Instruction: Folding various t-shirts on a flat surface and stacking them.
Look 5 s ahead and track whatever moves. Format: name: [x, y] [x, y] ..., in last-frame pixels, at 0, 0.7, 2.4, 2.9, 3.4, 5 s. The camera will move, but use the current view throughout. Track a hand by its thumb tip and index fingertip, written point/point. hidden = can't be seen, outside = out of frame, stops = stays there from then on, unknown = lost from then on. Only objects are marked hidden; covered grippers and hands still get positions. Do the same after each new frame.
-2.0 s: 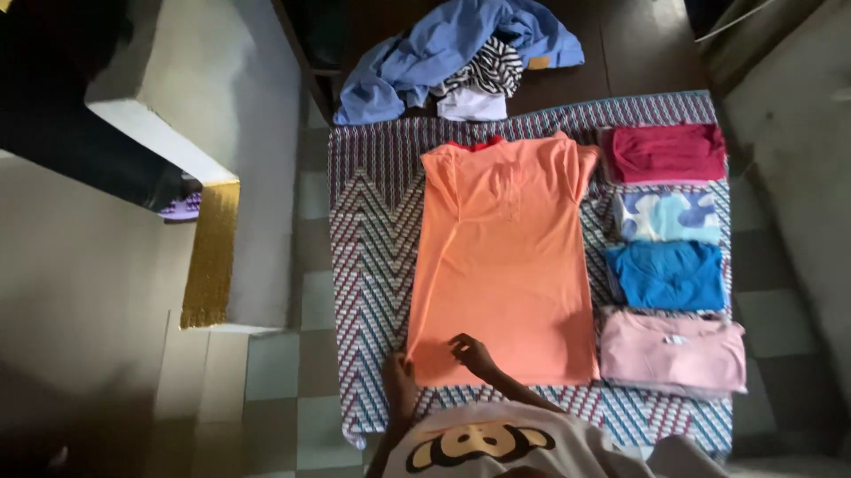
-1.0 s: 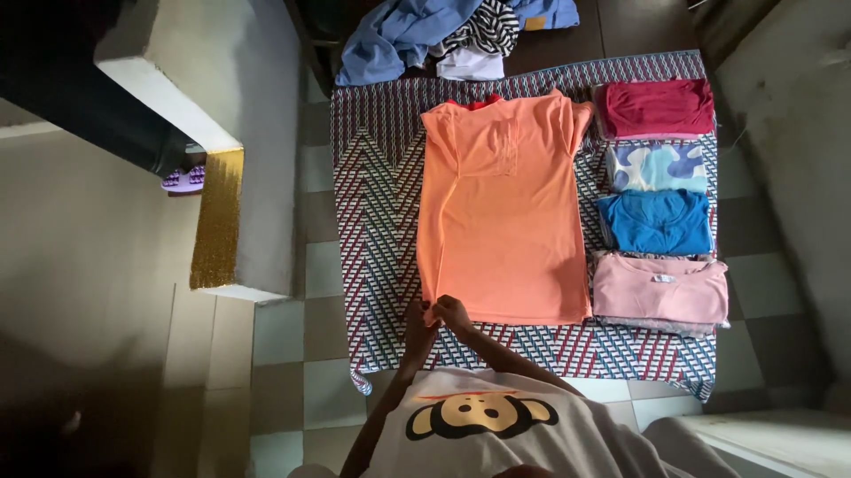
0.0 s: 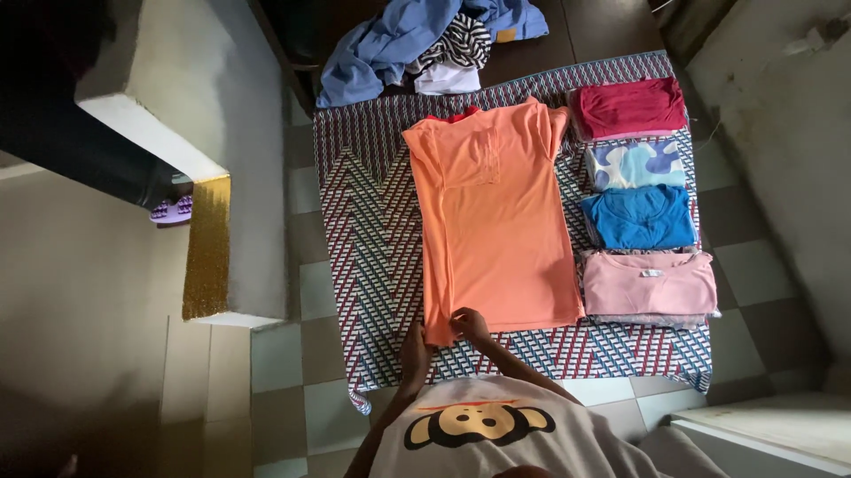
orange t-shirt with red collar: [495, 219] [494, 222] [489, 233] [493, 237] [489, 219] [517, 243]
left hand: [430, 336]/[424, 332] [432, 302]/[431, 283] [416, 129]/[414, 122] [432, 120]/[428, 118] [425, 124]/[419, 137] unknown
right hand: [452, 317]/[451, 316] [467, 317]/[471, 319] unknown

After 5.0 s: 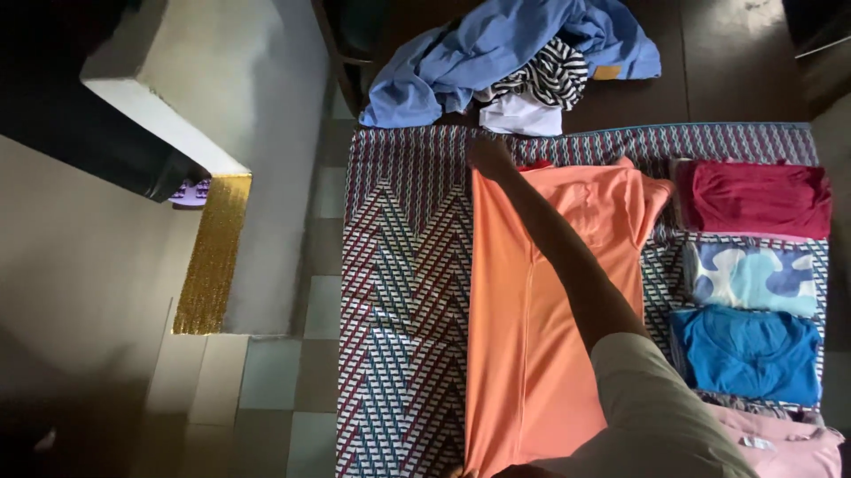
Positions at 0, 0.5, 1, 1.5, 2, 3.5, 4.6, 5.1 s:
orange t-shirt with red collar: [556, 316] [555, 322] [537, 308] [529, 304] [542, 288] [542, 282] [517, 298] [505, 300]
right hand: [470, 162]/[474, 162] [461, 179]/[464, 168] [557, 373]/[565, 354] [576, 434]/[594, 416] [595, 354]/[606, 339] [617, 207]/[632, 191] [514, 243]/[508, 228] [539, 295]/[542, 274]

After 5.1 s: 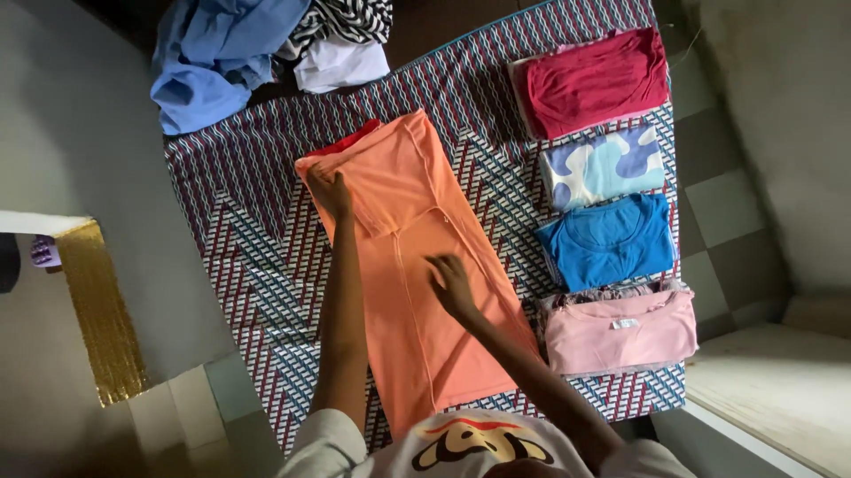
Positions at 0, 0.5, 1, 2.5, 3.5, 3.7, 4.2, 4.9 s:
orange t-shirt with red collar: [412, 275] [425, 269] [429, 284] [417, 278] [434, 279] [432, 271] [437, 282] [430, 293]
left hand: [333, 174]/[319, 163] [358, 198]/[339, 190] [365, 203]/[335, 180] [460, 340]/[454, 339] [424, 396]/[415, 395] [426, 390]/[417, 395] [431, 399]/[424, 397] [459, 402]/[451, 399]
right hand: [428, 279]/[423, 259] [539, 369]/[541, 347] [543, 374]/[541, 355] [506, 397]/[502, 383] [518, 382]/[527, 363] [515, 366]/[526, 355] [531, 375]/[532, 372] [489, 391]/[492, 392]

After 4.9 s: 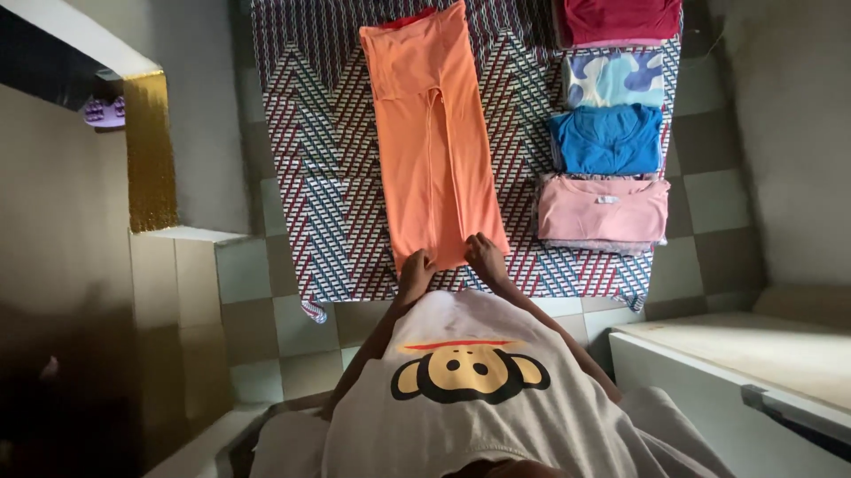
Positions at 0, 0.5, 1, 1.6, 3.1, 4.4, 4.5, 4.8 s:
orange t-shirt with red collar: [433, 141] [438, 142] [440, 136] [443, 140] [438, 140] [449, 152] stops
left hand: [437, 263]/[430, 257] [463, 261]/[460, 253] [456, 223]/[449, 224] [466, 148]/[456, 132] [443, 164]/[443, 169] [412, 257]/[410, 266] [415, 265]/[411, 270] [427, 270]/[413, 263]
right hand: [466, 255]/[469, 255] [466, 260]/[467, 250] [474, 211]/[475, 205] [448, 100]/[441, 91] [450, 147]/[441, 122] [513, 252]/[515, 255] [514, 258]/[515, 261] [513, 264]/[522, 251]

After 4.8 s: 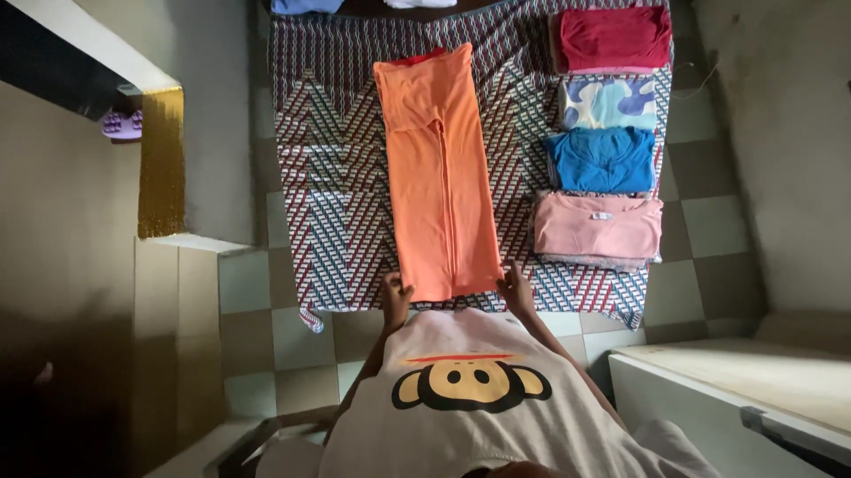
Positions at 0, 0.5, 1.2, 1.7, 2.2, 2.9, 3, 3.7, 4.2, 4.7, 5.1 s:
orange t-shirt with red collar: [437, 173] [439, 174] [429, 157] [428, 155] [429, 153] [434, 150] [433, 151] [433, 142] [435, 127] stops
left hand: [414, 283]/[400, 275] [399, 296]/[411, 285] [400, 210]/[393, 205] [395, 209]/[387, 203] [437, 243]/[421, 216] [403, 255]/[406, 241] [402, 252]/[405, 240] [401, 218]/[397, 211] [391, 158]/[390, 167] [390, 147]/[385, 140] [437, 170]/[431, 148]
right hand: [499, 279]/[509, 265] [501, 290]/[494, 277] [479, 208]/[481, 199] [484, 200]/[485, 192] [446, 241]/[450, 210] [488, 247]/[482, 232] [487, 247]/[482, 229] [490, 204]/[491, 200] [489, 156]/[487, 148] [482, 140]/[482, 133] [442, 179]/[438, 153]

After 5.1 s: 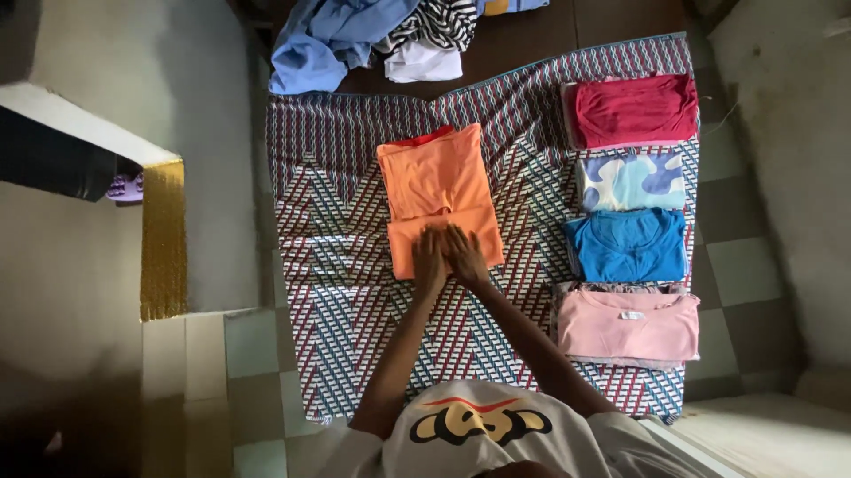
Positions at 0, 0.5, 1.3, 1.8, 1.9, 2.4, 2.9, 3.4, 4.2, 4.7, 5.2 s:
orange t-shirt with red collar: [439, 203] [439, 203] [439, 205] [450, 266] [453, 274] [451, 250] [446, 237] [449, 242] [427, 244] [418, 239] [449, 273]
left hand: [442, 246]/[435, 225] [427, 255]/[404, 235] [396, 241]/[390, 235] [399, 302]/[396, 303] [400, 317]/[401, 312] [402, 249]/[407, 254] [410, 222]/[397, 226] [433, 244]/[413, 223] [461, 232]/[445, 218] [408, 227]/[406, 218] [398, 264]/[403, 262]
right hand: [447, 255]/[442, 229] [482, 248]/[491, 222] [490, 232]/[498, 223] [509, 304]/[516, 296] [510, 315]/[515, 308] [505, 254]/[503, 242] [484, 217]/[495, 201] [460, 237]/[472, 206] [454, 244]/[473, 225] [451, 249]/[455, 233] [483, 266]/[485, 249]

